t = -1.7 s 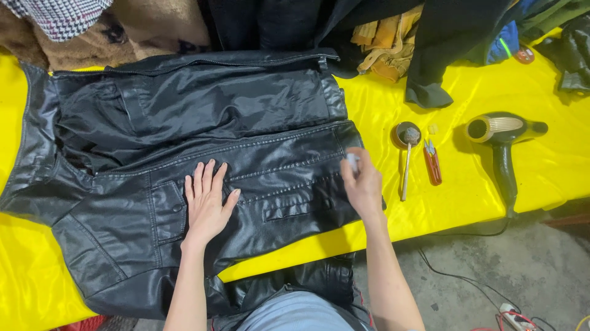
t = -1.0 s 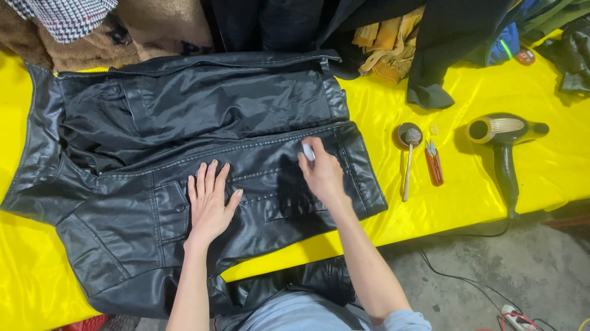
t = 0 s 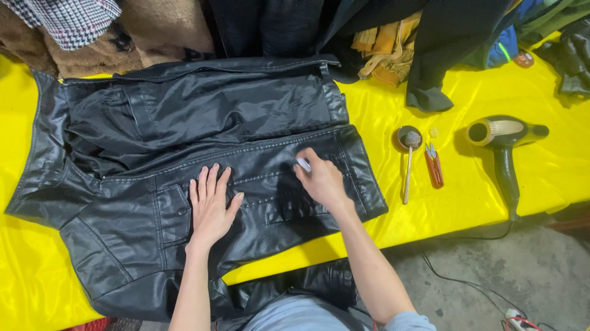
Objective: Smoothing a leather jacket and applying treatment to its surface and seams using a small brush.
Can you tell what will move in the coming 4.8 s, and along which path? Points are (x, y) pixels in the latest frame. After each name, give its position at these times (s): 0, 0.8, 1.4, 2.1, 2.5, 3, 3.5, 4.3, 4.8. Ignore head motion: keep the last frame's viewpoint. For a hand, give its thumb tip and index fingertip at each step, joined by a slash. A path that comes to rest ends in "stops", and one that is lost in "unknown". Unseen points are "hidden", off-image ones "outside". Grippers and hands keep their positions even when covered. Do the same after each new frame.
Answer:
small clear spray bottle with white top: (304, 165) (342, 192) (349, 165) (301, 180) (332, 203) (366, 175) (481, 161) (474, 165) (474, 165)
right hand: (297, 168)/(299, 159) (335, 201)/(332, 190) (336, 170)/(339, 161) (288, 190)/(289, 182) (324, 205)/(324, 201) (354, 180)/(359, 166) (470, 153)/(479, 155) (481, 174)/(513, 171) (407, 187)/(413, 189)

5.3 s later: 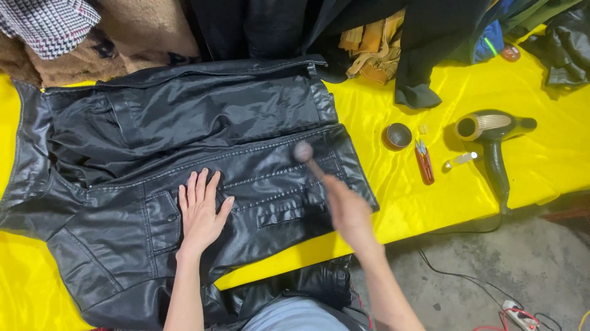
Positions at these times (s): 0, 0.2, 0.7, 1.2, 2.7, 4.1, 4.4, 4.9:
small long-handled brush with round head: (318, 172) (309, 180) (318, 163) (340, 183) (294, 207) (348, 192) (318, 202) (319, 189)
right hand: (330, 198)/(323, 180) (321, 206)/(313, 187) (322, 193)/(317, 171) (353, 212)/(343, 191) (313, 230)/(307, 211) (356, 217)/(351, 193) (328, 225)/(319, 202) (330, 217)/(321, 195)

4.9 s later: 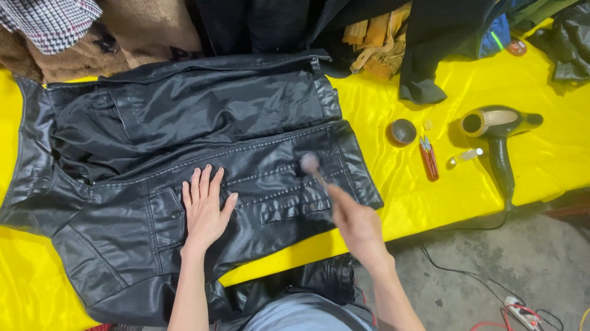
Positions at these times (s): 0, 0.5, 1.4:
small long-handled brush with round head: (324, 185) (313, 161) (413, 146)
right hand: (335, 213)/(326, 191) (316, 186)/(309, 166) (412, 164)/(411, 150)

